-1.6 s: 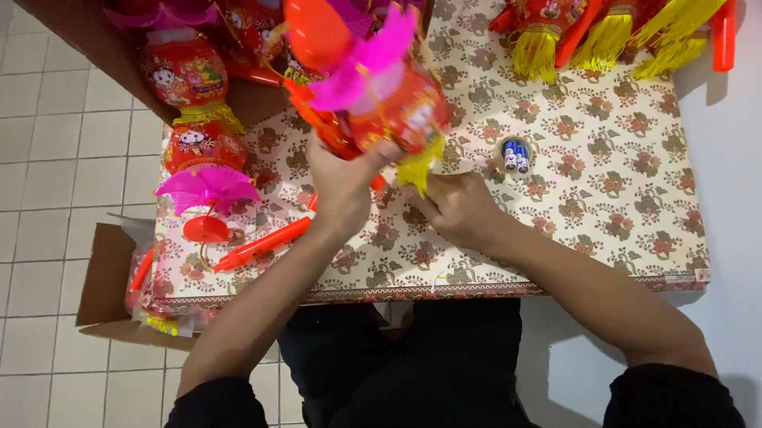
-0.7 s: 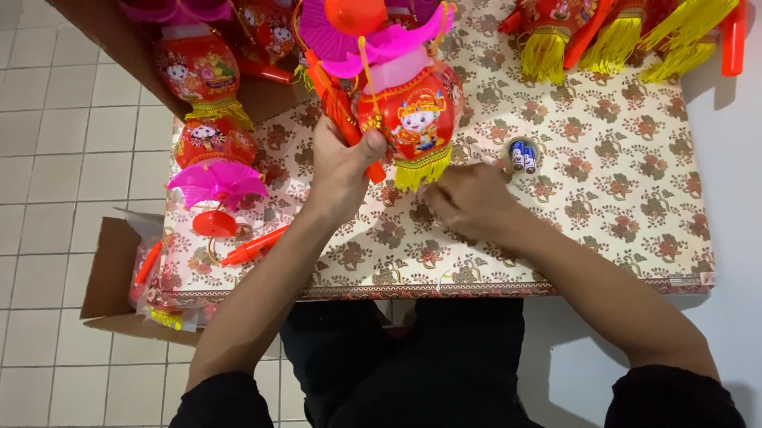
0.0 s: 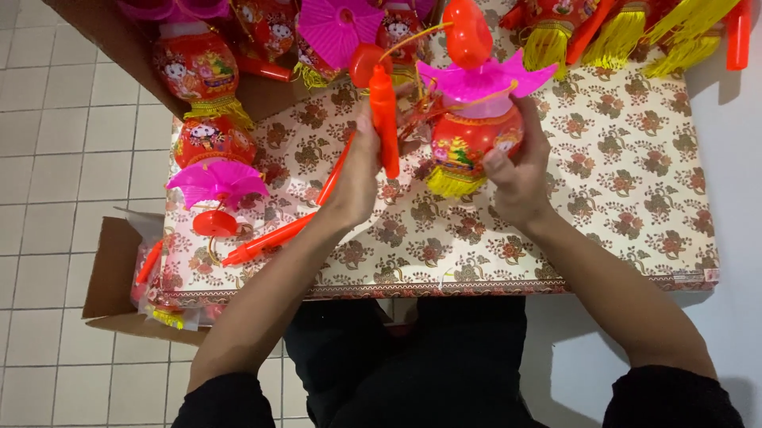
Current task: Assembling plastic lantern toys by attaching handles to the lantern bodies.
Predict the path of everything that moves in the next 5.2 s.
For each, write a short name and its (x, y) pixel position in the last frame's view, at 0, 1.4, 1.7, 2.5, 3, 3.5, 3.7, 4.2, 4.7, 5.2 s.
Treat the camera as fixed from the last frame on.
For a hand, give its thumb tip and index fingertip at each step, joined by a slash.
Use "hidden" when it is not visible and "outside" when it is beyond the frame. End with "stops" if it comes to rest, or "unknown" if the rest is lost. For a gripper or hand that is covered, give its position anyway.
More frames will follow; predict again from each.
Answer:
red lantern with pink roof and handle: (474, 128) outside outside outside (620, 42) (646, 41) (655, 40) (658, 50) stops
red lantern with pink roof: (327, 42) (327, 42) (327, 42) (327, 42) (327, 42) (327, 42) (327, 42) (327, 42) (333, 32) (389, 32)
orange lantern handle tube: (335, 172) (335, 172) (335, 172) (335, 172) (335, 172) (335, 172) (335, 172) (335, 172) (335, 172) (423, 160)
left hand: (370, 108)/(404, 84) outside outside (550, 51)/(552, 46) (398, 122)/(394, 124) (564, 116)/(597, 62) (625, 112)/(647, 61) (446, 105)/(438, 110) (328, 123)/(319, 132) (411, 116)/(319, 11)
right hand: (491, 154)/(499, 88) outside outside (623, 13)/outside (549, 58)/(547, 51) unknown

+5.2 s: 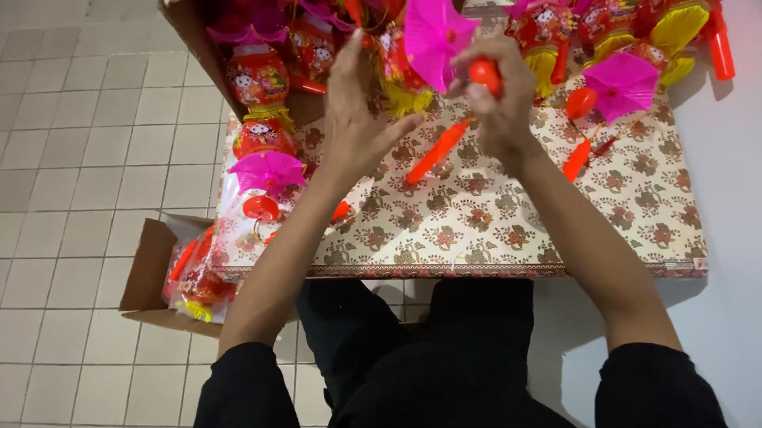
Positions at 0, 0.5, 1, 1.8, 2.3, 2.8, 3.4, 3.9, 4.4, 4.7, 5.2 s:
red lantern with pink roof: (411, 53) (421, 105) (359, 118) (334, 128) (331, 119) stops
orange lantern handle tube: (436, 153) (471, 183) (479, 229) (472, 223) (449, 164) (455, 158) stops
left hand: (427, 118)/(359, 38) (435, 138)/(409, 66) (356, 126)/(351, 87) (436, 165)/(441, 136) (439, 161)/(435, 144) (439, 163)/(434, 139) (437, 161)/(434, 140) (443, 158)/(439, 139) (444, 156)/(437, 139) stops
right hand: (470, 79)/(460, 63) (517, 96)/(510, 80) (445, 152)/(435, 126) (443, 144)/(431, 130) (453, 145)/(439, 152) (449, 159)/(444, 151) (450, 159)/(449, 143) (453, 160)/(455, 142) stops

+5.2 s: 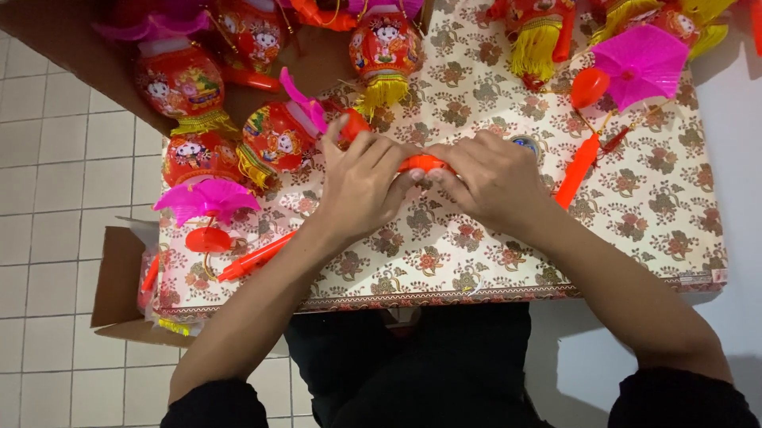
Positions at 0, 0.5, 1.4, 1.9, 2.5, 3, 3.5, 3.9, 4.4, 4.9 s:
orange lantern handle tube: (433, 164) (451, 167) (403, 168) (418, 163) (418, 166) (424, 172) (444, 170) (462, 152) (431, 173) (440, 179)
blue and white battery: (519, 144) (519, 144) (517, 159) (487, 134) (458, 166) (450, 170) hidden hidden hidden hidden
blue and white battery: (530, 146) (530, 151) (529, 161) (511, 137) (486, 165) (466, 170) (469, 146) (453, 149) hidden hidden
left hand: (423, 170)/(413, 156) (431, 192)/(427, 178) (389, 176)/(408, 175) (422, 175)/(429, 150) (425, 175)/(434, 152) (432, 183)/(440, 157) (440, 221)/(426, 177) (417, 201)/(420, 179) (416, 187)/(414, 167) (421, 190)/(426, 169)
right hand: (433, 172)/(432, 157) (442, 181)/(445, 159) (511, 179)/(519, 161) (501, 141)/(500, 127) (475, 173)/(475, 155) (466, 183)/(477, 172) (456, 171)/(446, 152) (473, 157)/(456, 156) (434, 181)/(431, 165) (439, 179)/(438, 155)

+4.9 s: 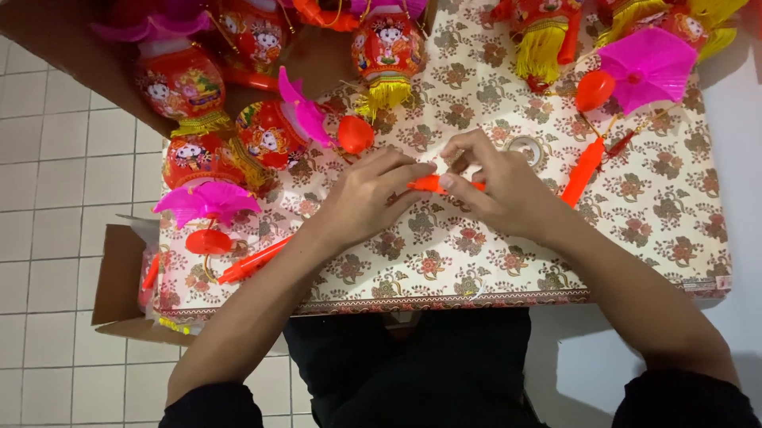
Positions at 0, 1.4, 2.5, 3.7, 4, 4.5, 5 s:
red lantern with pink roof: (272, 133) (272, 133) (272, 133) (284, 123) (324, 133) (351, 135) (372, 150)
orange lantern handle tube: (443, 183) (456, 151) (447, 166) (474, 118) (483, 102) (487, 101) (487, 112)
left hand: (423, 193)/(429, 173) (418, 172)/(415, 147) (423, 178)/(422, 156) (277, 112)/(279, 56) (326, 148)/(306, 101) (314, 121)/(335, 87) (330, 136)/(344, 88)
right hand: (442, 183)/(441, 159) (473, 143)/(477, 150) (465, 154)/(465, 170) (488, 130)/(483, 138) (497, 128)/(490, 100) (493, 124)/(481, 90) (488, 134)/(476, 115)

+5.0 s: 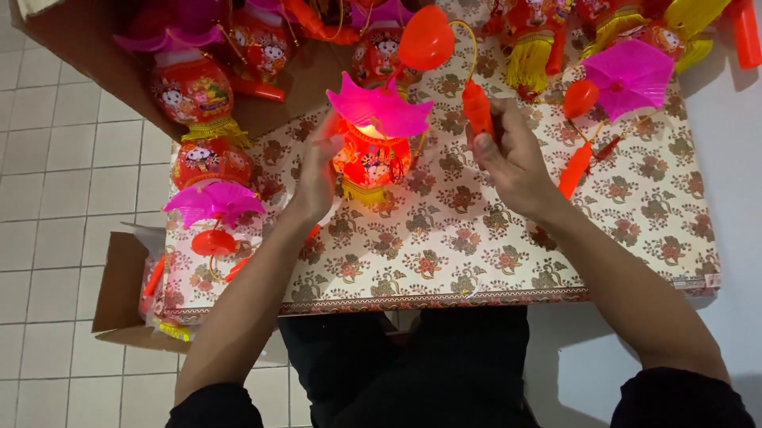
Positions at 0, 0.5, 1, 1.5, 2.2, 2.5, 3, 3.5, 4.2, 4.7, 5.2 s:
red lantern with pink roof: (371, 152) (378, 150) (325, 124) (296, 130) (284, 134) stops
orange lantern handle tube: (479, 117) (476, 116) (465, 132) (467, 132) (440, 172) (435, 179) (438, 175) (445, 164) (446, 171) stops
left hand: (333, 140)/(346, 97) (339, 146)/(358, 107) (330, 139)/(313, 94) (310, 153)/(306, 113) (437, 182)/(424, 139) (429, 187)/(419, 163) (430, 182)/(421, 161) (424, 174)/(418, 153) (426, 177)/(421, 158) (424, 176)/(417, 159) (424, 176)/(414, 159)
right hand: (480, 136)/(469, 120) (481, 133)/(468, 119) (470, 142)/(459, 131) (475, 141)/(468, 124) (445, 174)/(437, 163) (431, 184)/(430, 172) (433, 188)/(433, 165) (442, 173)/(444, 154) (434, 183)/(435, 161) stops

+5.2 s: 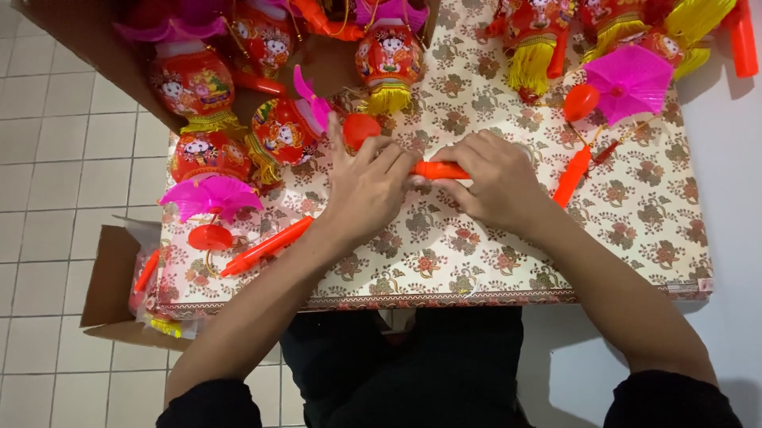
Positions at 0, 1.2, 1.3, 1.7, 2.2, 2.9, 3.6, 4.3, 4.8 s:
orange lantern handle tube: (445, 170) (442, 179) (445, 177) (447, 176) (444, 182) (424, 165) (422, 167) (414, 148) (405, 151)
blue and white battery: hidden hidden hidden (427, 174) (446, 178) (521, 132) (508, 151) (521, 130) (512, 139)
left hand: (426, 175)/(417, 158) (423, 172)/(410, 176) (430, 182)/(422, 168) (427, 174)/(412, 169) (446, 206)/(436, 172) (429, 178)/(428, 142) (414, 170)/(430, 160) (404, 161)/(408, 136) (405, 165)/(403, 138)
right hand: (433, 181)/(437, 161) (433, 189)/(435, 168) (433, 189)/(436, 167) (445, 176)/(448, 163) (435, 192)/(431, 166) (499, 139)/(511, 130) (455, 154)/(424, 162) (494, 139)/(505, 131) (499, 167)/(502, 143)

